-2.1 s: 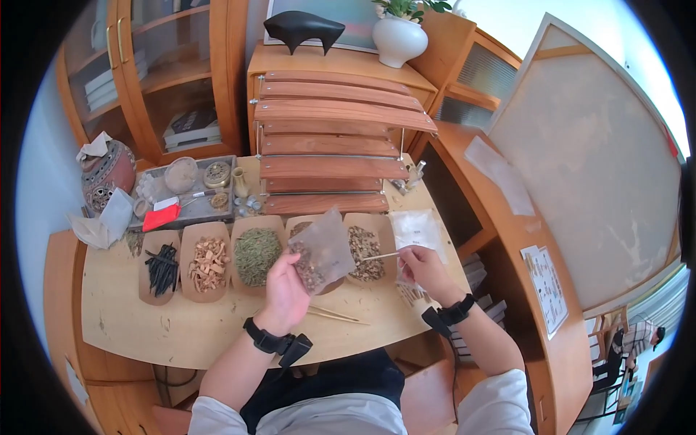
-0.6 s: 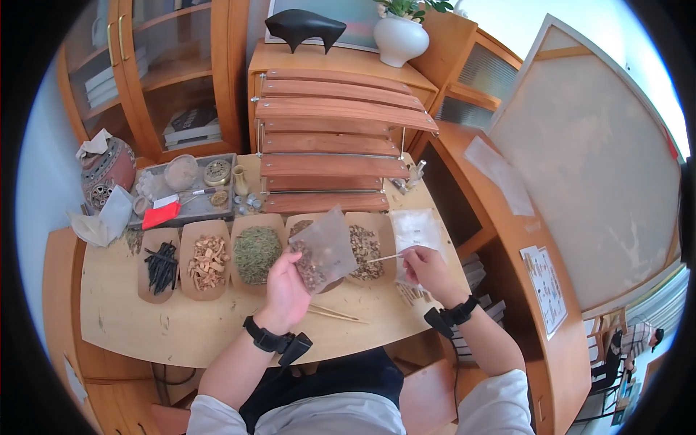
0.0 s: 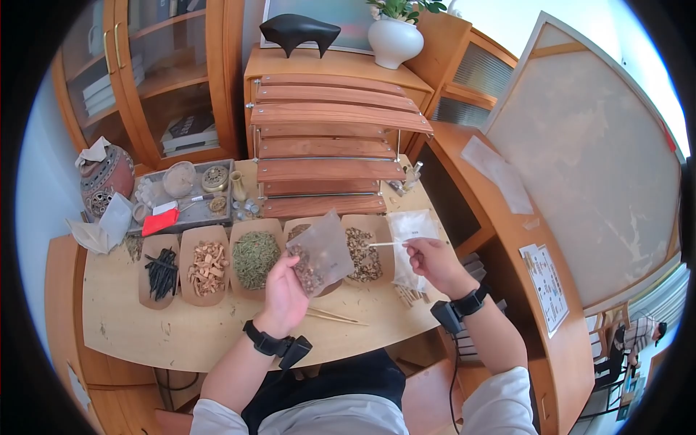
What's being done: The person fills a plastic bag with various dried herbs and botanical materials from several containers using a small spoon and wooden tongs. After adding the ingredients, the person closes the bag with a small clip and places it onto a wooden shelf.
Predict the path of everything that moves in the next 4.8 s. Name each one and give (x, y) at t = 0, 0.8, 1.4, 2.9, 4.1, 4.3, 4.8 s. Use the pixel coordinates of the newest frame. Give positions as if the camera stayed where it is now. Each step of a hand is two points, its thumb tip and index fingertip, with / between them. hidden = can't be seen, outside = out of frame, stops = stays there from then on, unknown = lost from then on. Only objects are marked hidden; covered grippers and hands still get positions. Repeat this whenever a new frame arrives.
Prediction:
small long-handled white spoon: (387, 244) (379, 243) (378, 260) (378, 263) (381, 258) (377, 263) (385, 243)
right hand: (412, 241)/(406, 249) (402, 243)/(395, 245) (400, 254)/(395, 263) (399, 258)/(393, 266) (405, 253)/(398, 258) (398, 257)/(393, 266) (411, 241)/(404, 248)

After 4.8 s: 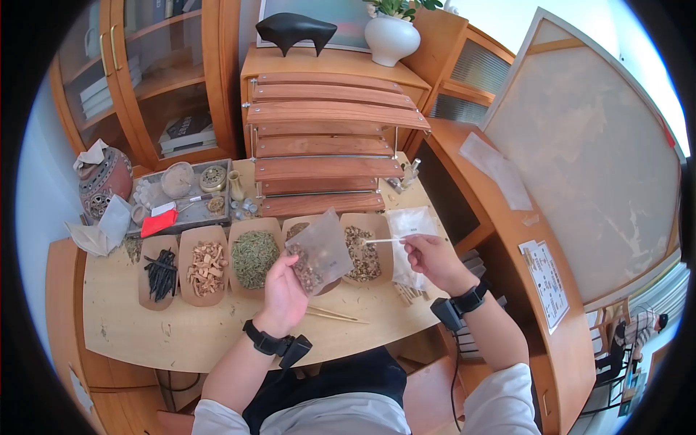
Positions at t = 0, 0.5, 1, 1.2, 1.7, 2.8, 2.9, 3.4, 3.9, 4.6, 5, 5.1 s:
small long-handled white spoon: (384, 240) (381, 242) (388, 250) (392, 250) (377, 259) (382, 248) (377, 255) (376, 254) (370, 236) (377, 263) (385, 244) (387, 233)
right hand: (410, 238)/(403, 245) (412, 237)/(402, 244) (414, 244)/(407, 247) (418, 244)/(411, 249) (399, 255)/(393, 262) (406, 246)/(398, 250) (400, 250)/(394, 258) (401, 249)/(397, 258) (402, 231)/(391, 240) (398, 257)/(394, 267) (411, 242)/(403, 248) (414, 232)/(406, 239)

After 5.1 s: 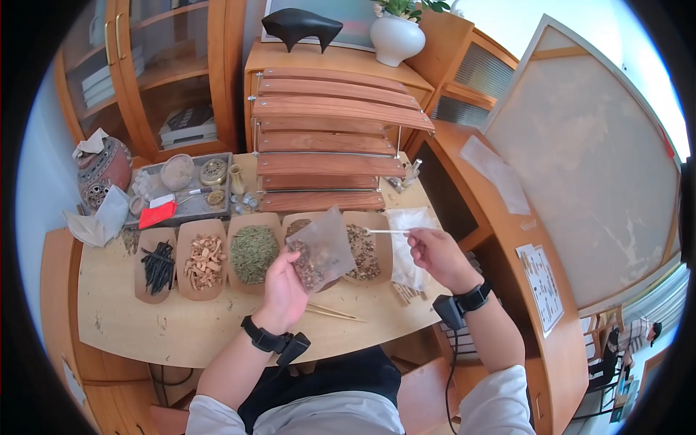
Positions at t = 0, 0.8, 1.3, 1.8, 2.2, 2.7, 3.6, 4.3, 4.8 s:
translucent plastic bag of dried herbs: (321, 249) (321, 250) (320, 250) (320, 250) (293, 236) (287, 276) (302, 323) (300, 349) (306, 358)
small long-handled white spoon: (388, 232) (377, 258) (381, 248) (379, 229) (379, 264) stops
left hand: (297, 252)/(310, 234) (297, 252)/(310, 234) (296, 253)/(309, 234) (296, 252)/(312, 235) (272, 240)/(292, 228) (247, 279)/(276, 259) (248, 348)/(250, 331) (290, 352)/(291, 343) (281, 347)/(286, 342)
right hand: (415, 232)/(407, 239) (400, 252)/(394, 261) (407, 246)/(400, 252) (416, 229)/(404, 236) (395, 273)/(398, 257) (373, 304)/(373, 283) (340, 324)/(337, 323) (317, 345)/(313, 339) (328, 342)/(317, 342)

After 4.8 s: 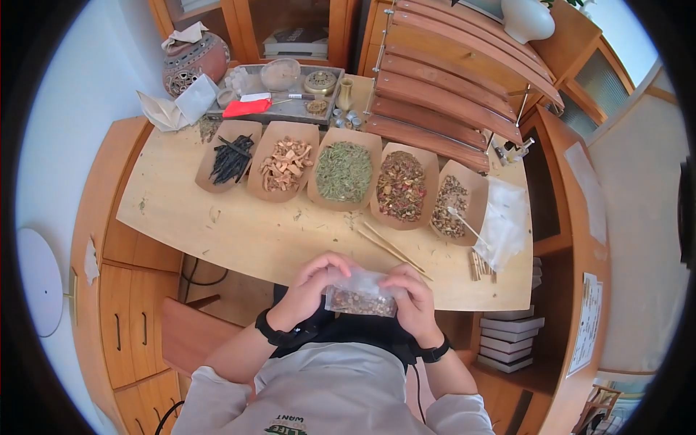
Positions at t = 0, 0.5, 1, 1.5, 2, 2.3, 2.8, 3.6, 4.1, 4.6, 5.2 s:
translucent plastic bag of dried herbs: (360, 296) (363, 290) (362, 284) (362, 289) (359, 288) (340, 275) (317, 270) (327, 274) (333, 288) (341, 294) (340, 279)
small wooden clip: hidden hidden hidden hidden hidden hidden hidden (467, 277) (376, 299) (370, 307) (373, 281)
left hand: (339, 275)/(346, 272) (348, 277)/(351, 264) (349, 280)/(349, 260) (351, 281)/(353, 263) (343, 279)/(348, 260) (344, 291)/(346, 261) (316, 270)/(314, 245) (332, 274)/(326, 250) (342, 295)/(337, 265) (349, 307)/(344, 277) (349, 288)/(345, 258)
right hand: (389, 287)/(378, 283) (388, 293)/(380, 282) (382, 287)/(380, 277) (376, 293)/(375, 282) (376, 291)/(373, 281) (364, 287)/(365, 273) (461, 275)/(467, 265) (466, 291)/(470, 286) (394, 312)/(395, 303) (388, 318)/(390, 307) (367, 309)/(367, 296)

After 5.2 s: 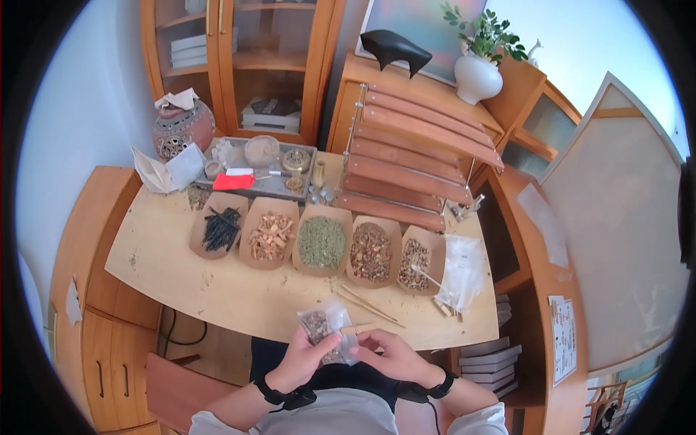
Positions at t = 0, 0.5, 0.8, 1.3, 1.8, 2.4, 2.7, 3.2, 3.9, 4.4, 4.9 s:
translucent plastic bag of dried herbs: (328, 331) (390, 173) (377, 151) (368, 148) stops
small wooden clip: (356, 331) (421, 173) (402, 152) (398, 152) stops
empty translucent plastic bag: (462, 273) (462, 273) (462, 273) (462, 273) (462, 273) (462, 273) (463, 271) (507, 282) (351, 196) (339, 200) (354, 211)
left hand: (337, 337)/(330, 314) (309, 324)/(308, 309) (309, 322)/(306, 309) (311, 319)/(309, 310) (319, 316)/(321, 313) (321, 312)/(322, 311) (320, 312)/(321, 308) (325, 318)/(326, 313) (336, 201)/(344, 197) (323, 206)/(332, 199) (324, 213)/(339, 215)
right hand: (354, 353)/(351, 343) (407, 179)/(399, 186) (392, 153)/(401, 158) (375, 169)/(383, 152) (468, 272)/(469, 261) (470, 290)/(484, 266) (475, 290)/(481, 279) (530, 278)/(531, 280) (398, 205)/(394, 204) (360, 196)/(355, 199) (369, 196)/(362, 207)

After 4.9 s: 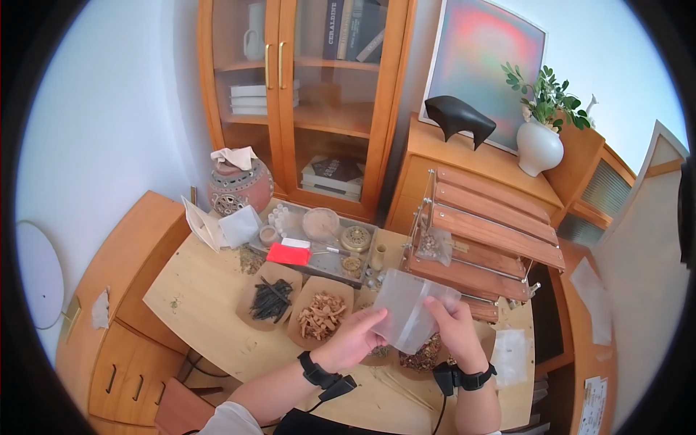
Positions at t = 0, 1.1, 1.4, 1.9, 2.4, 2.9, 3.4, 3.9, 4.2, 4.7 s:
empty translucent plastic bag: (411, 310) (402, 312) (403, 313) (407, 317) (396, 329) (401, 331) (412, 309) (392, 315) (391, 322) (395, 309)
left hand: (380, 310)/(395, 312) (378, 308)/(391, 306) (378, 308)/(390, 307) (391, 327)/(389, 315) (394, 334)/(393, 326) (394, 336)/(386, 330) (382, 320)/(375, 310) (365, 304)/(387, 302) (364, 299)/(386, 299) (361, 296)/(388, 297)
right hand: (429, 300)/(420, 307) (418, 312)/(423, 320) (418, 313)/(421, 318) (417, 316)/(417, 317) (397, 332)/(403, 332) (412, 332)/(413, 311) (434, 308)/(440, 291) (415, 313)/(415, 303) (403, 327)/(398, 321) (404, 320)/(399, 310)

